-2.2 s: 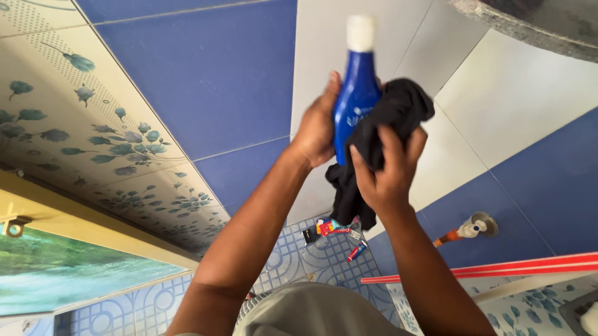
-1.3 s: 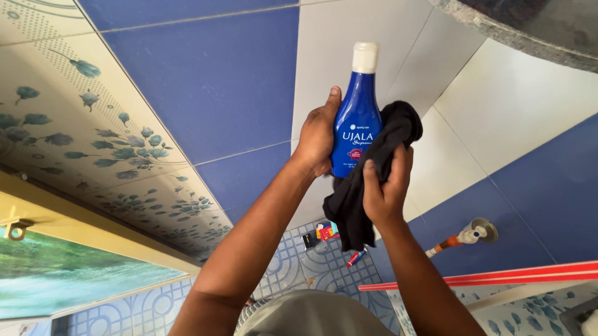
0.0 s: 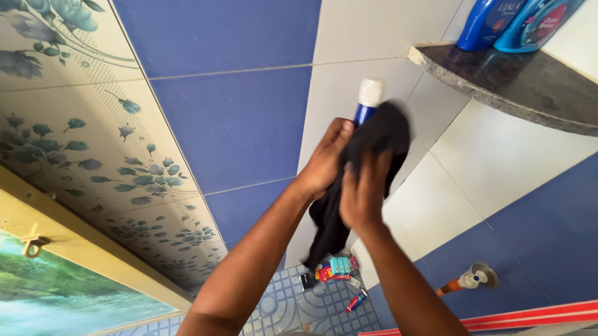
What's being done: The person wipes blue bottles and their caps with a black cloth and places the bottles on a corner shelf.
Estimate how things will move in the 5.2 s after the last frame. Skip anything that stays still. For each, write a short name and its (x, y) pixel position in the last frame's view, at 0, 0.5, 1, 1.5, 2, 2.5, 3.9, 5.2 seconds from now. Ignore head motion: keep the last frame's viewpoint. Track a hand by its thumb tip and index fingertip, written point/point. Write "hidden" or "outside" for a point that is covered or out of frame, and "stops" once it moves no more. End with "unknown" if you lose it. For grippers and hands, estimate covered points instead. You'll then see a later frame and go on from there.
blue bottle with white cap: (361, 126) (361, 130) (346, 142) (345, 140) (347, 149) (362, 155) (355, 152) (376, 156)
black cloth: (360, 168) (363, 169) (356, 205) (354, 209) (361, 206) (360, 202) (352, 206) (371, 195)
left hand: (347, 121)/(360, 132) (350, 130)/(362, 140) (324, 115)/(355, 125) (321, 116)/(354, 124) (328, 120)/(345, 132) (347, 144)/(368, 147) (338, 128)/(366, 134) (373, 153)/(374, 141)
right hand: (349, 166)/(364, 141) (350, 172)/(363, 148) (372, 190)/(381, 167) (352, 200)/(370, 174) (353, 203)/(373, 198) (372, 182)/(383, 158) (368, 193)/(359, 192) (380, 171)/(390, 151)

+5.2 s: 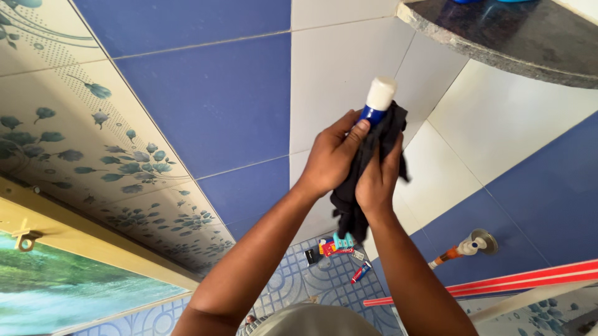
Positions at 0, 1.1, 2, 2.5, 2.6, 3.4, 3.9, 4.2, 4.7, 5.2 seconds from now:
blue bottle with white cap: (368, 126) (340, 109) (367, 108) (362, 117) (360, 124) (358, 161) (362, 163) (365, 165) (360, 152) (353, 161)
black cloth: (364, 168) (341, 182) (356, 163) (354, 177) (355, 180) (383, 119) (380, 141) (381, 140) (405, 144) (373, 137)
left hand: (364, 123)/(365, 110) (332, 90)/(349, 79) (362, 99)/(376, 88) (367, 125)/(364, 121) (372, 136)/(365, 126) (370, 181)/(376, 153) (373, 183)/(368, 154) (376, 188)/(371, 160) (364, 176)/(356, 149) (356, 175)/(358, 149)
right hand: (373, 142)/(383, 119) (352, 166)/(379, 143) (359, 136)/(383, 108) (384, 124)/(376, 121) (392, 122)/(381, 122) (399, 133)/(398, 94) (393, 111)/(396, 108) (391, 115)/(392, 106) (456, 108)/(421, 90) (392, 127)/(395, 118)

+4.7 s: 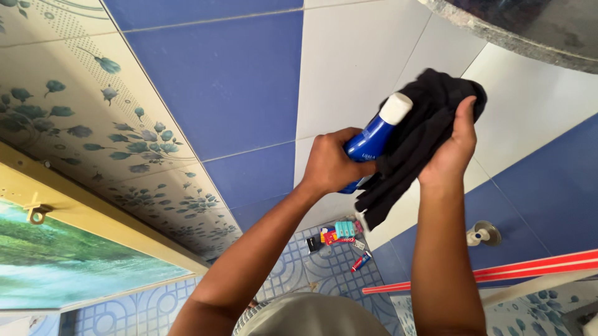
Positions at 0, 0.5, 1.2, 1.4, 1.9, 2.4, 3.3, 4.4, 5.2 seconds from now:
blue bottle with white cap: (370, 142) (362, 151) (369, 148) (363, 152) (344, 132) (347, 141) (311, 116) (317, 116) (329, 147)
black cloth: (418, 135) (385, 128) (437, 134) (407, 116) (375, 154) (388, 96) (344, 164) (336, 181) (363, 152)
left hand: (373, 167)/(366, 139) (365, 165)/(369, 139) (382, 176)/(375, 144) (375, 172)/(375, 141) (358, 133)/(352, 121) (352, 132)/(354, 129) (301, 100)/(315, 91) (316, 92)/(333, 86) (325, 118)/(342, 125)
right hand: (476, 100)/(439, 80) (405, 117)/(410, 108) (501, 125)/(462, 95) (393, 119)/(410, 112) (378, 149)/(378, 154) (370, 138)/(381, 109) (331, 207)/(327, 186) (363, 130)/(365, 120) (388, 163)/(376, 139)

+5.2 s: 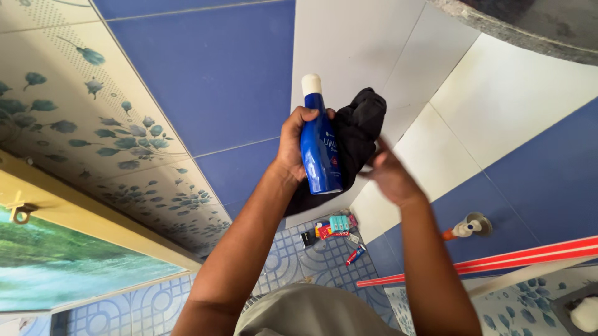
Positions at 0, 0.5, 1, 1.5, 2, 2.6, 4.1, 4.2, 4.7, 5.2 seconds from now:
blue bottle with white cap: (319, 140) (308, 135) (321, 140) (318, 117) (319, 123) (316, 118) (338, 131) (349, 126) (355, 131) (326, 117)
black cloth: (353, 145) (380, 149) (333, 149) (341, 168) (332, 160) (331, 162) (338, 191) (342, 190) (373, 149) (343, 168)
left hand: (314, 111)/(332, 117) (306, 111)/(317, 114) (317, 106)/(331, 96) (296, 84)/(324, 79) (303, 99)/(328, 94) (297, 92)/(324, 85) (335, 112)/(341, 86) (341, 115)/(335, 95) (343, 140)/(353, 120) (345, 139)/(333, 107)
right hand: (378, 154)/(366, 131) (406, 140)/(392, 123) (330, 172)/(344, 130) (334, 176)/(348, 148) (319, 188)/(316, 173) (316, 183)/(317, 165) (335, 170)/(354, 139) (339, 164)/(368, 138) (360, 130)/(375, 111) (338, 163)/(362, 125)

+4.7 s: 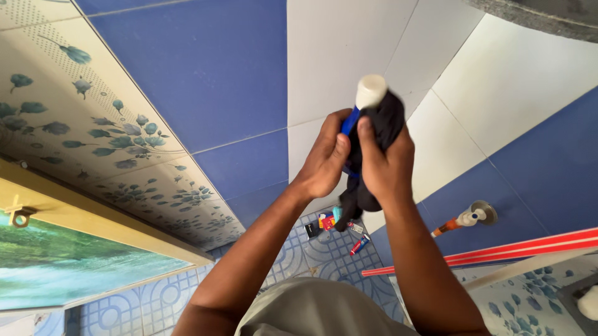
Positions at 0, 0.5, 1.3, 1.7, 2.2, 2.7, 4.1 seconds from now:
blue bottle with white cap: (355, 126) (325, 112) (362, 151) (347, 136) (342, 121) (337, 107) (350, 108)
black cloth: (374, 145) (343, 165) (399, 150) (371, 147) (366, 158) (348, 144) (350, 183)
left hand: (343, 136)/(353, 114) (344, 135)/(332, 101) (358, 178)/(369, 140) (355, 159)/(363, 130) (343, 121)/(357, 100) (324, 102)/(356, 103) (353, 114)/(362, 83)
right hand: (359, 125)/(376, 105) (337, 160)/(362, 120) (398, 124)/(395, 114) (384, 107)/(392, 86) (369, 125)/(392, 119) (335, 154)/(354, 125) (350, 160)/(378, 128)

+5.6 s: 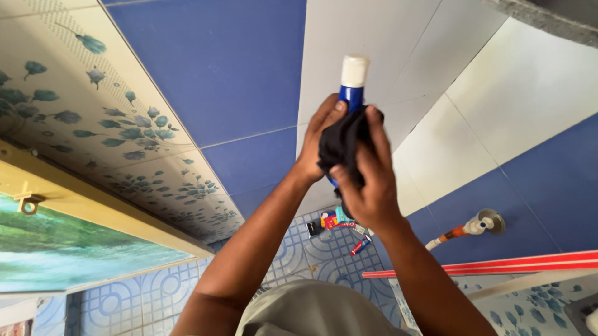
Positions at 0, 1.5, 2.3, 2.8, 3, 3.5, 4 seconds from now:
blue bottle with white cap: (349, 117) (336, 99) (349, 119) (365, 128) (360, 121) (374, 93) (383, 117)
black cloth: (346, 147) (359, 159) (365, 119) (374, 139) (371, 145) (378, 143) (409, 124)
left hand: (343, 103)/(358, 103) (303, 77)/(340, 64) (338, 97)/(360, 85) (364, 101)/(379, 97) (353, 89)/(376, 93) (379, 104)/(366, 86) (391, 147)/(378, 104)
right hand: (335, 160)/(353, 119) (348, 168)/(390, 132) (355, 136)/(381, 94) (367, 142)/(391, 107) (361, 146)/(387, 115) (371, 130)/(392, 113) (402, 117)/(424, 95)

